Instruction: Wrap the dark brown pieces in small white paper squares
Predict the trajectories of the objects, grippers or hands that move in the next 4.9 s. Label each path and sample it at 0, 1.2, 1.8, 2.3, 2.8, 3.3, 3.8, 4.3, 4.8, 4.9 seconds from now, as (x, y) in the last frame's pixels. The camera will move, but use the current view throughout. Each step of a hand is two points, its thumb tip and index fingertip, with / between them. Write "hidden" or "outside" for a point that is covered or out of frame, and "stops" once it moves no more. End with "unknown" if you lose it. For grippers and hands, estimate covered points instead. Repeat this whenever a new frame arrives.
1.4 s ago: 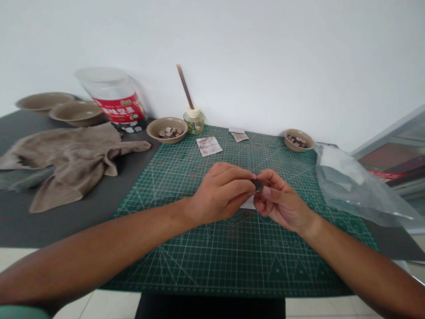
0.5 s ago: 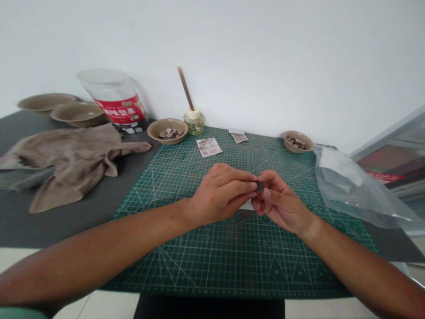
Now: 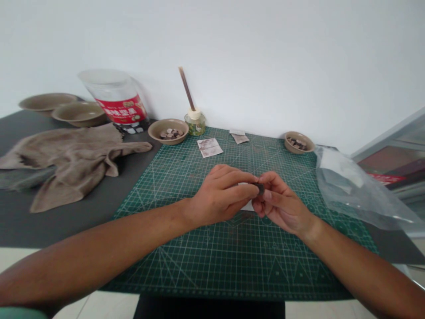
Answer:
small dark brown disc: (260, 189) (247, 196) (246, 197) (245, 197) (250, 205) (244, 201) (244, 194) (248, 188) (252, 197) (248, 202)
left hand: (252, 195)/(258, 194) (238, 203)/(240, 190) (239, 205)/(238, 190) (238, 207)/(238, 189) stops
right hand: (266, 194)/(262, 183) (246, 201)/(247, 200) (249, 202)/(245, 204) (247, 202)/(246, 205) (251, 208)/(252, 211) (248, 204)/(249, 208) (249, 200)/(247, 204) (252, 194)/(253, 198) (253, 201)/(252, 204) (252, 203)/(250, 208)

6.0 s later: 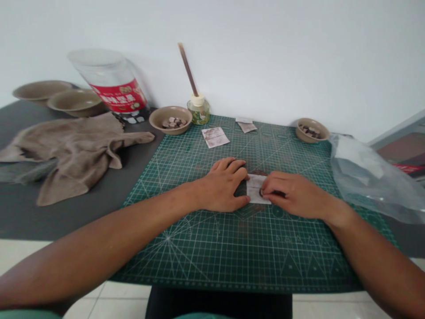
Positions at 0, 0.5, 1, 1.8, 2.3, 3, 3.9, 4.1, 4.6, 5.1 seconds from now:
small dark brown disc: (262, 192) (257, 194) (258, 187) (265, 192) (258, 198) (260, 177) (262, 187) (253, 184) (257, 178) (260, 181)
right hand: (264, 195)/(264, 198) (262, 197)/(262, 200) (260, 193)/(260, 196) (266, 195)/(266, 199) (260, 198)/(261, 202) (262, 182)/(263, 185) (262, 192)/(264, 195) (258, 186)/(258, 191) (261, 183)/(262, 187) (264, 185)/(263, 190)

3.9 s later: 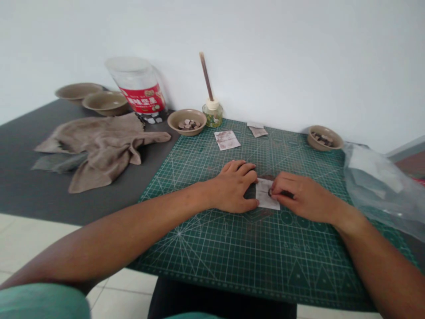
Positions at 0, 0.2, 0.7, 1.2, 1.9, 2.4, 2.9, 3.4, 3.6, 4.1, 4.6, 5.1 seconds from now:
small dark brown disc: (272, 192) (263, 189) (267, 182) (270, 186) (262, 183) (268, 181) (271, 185) (273, 185) (268, 199) (262, 194) (262, 184) (266, 179)
right hand: (272, 197)/(274, 201) (268, 191)/(268, 196) (271, 188)/(271, 192) (274, 190)/(273, 195) (269, 188)/(267, 193) (271, 187)/(271, 190) (272, 190)/(272, 194) (276, 187)/(276, 190) (270, 201)/(272, 207) (266, 196)/(267, 200) (268, 188)/(268, 192) (271, 185)/(270, 188)

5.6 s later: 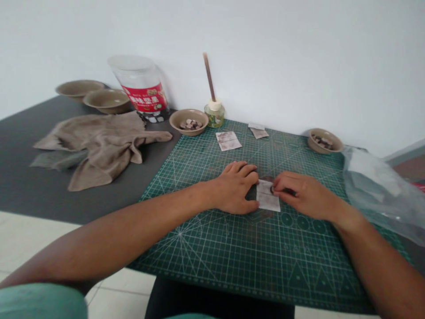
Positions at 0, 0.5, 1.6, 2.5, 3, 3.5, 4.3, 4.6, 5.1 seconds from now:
small dark brown disc: (273, 190) (274, 194) (267, 204) (265, 202) (261, 189) (270, 182) (275, 188) (265, 187) (274, 189)
right hand: (274, 194)/(275, 198) (279, 196)/(279, 202) (270, 205)/(270, 210) (270, 204)/(271, 210) (268, 193)/(268, 197) (273, 189)/(272, 191) (276, 194)/(277, 198) (271, 194)/(270, 197) (277, 194)/(277, 198)

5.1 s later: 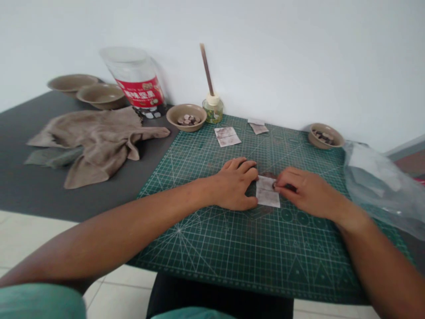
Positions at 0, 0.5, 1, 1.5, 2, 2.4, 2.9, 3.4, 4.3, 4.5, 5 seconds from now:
small dark brown disc: (275, 186) (271, 195) (262, 198) (269, 180) (275, 187) (278, 189) (267, 202) (262, 193) (274, 177) (266, 197) (268, 179)
right hand: (277, 191)/(278, 194) (272, 197)/(271, 200) (270, 198)/(267, 202) (274, 187)/(273, 189) (275, 191)/(275, 194) (277, 192)/(280, 195) (271, 200)/(272, 206) (270, 197)/(269, 202) (276, 186)/(277, 189) (272, 196)/(272, 201) (275, 187)/(275, 191)

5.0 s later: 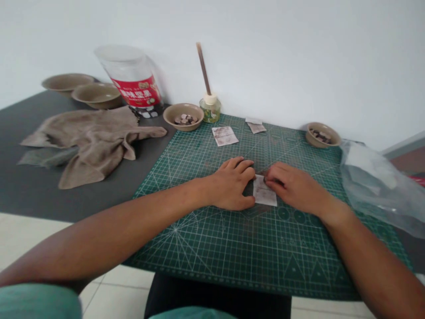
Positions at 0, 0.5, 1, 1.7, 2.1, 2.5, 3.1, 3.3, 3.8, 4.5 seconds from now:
small dark brown disc: (266, 179) (276, 188) (262, 196) (266, 200) (287, 170) (303, 161) (271, 176) (259, 188) (261, 179) (263, 198)
right hand: (273, 187)/(273, 191) (275, 193)/(276, 197) (269, 195)/(268, 200) (269, 199)/(270, 204) (289, 170)/(291, 174) (308, 159)/(302, 166) (273, 183)/(273, 184) (264, 190)/(261, 192) (267, 184)/(266, 186) (268, 201)/(268, 205)

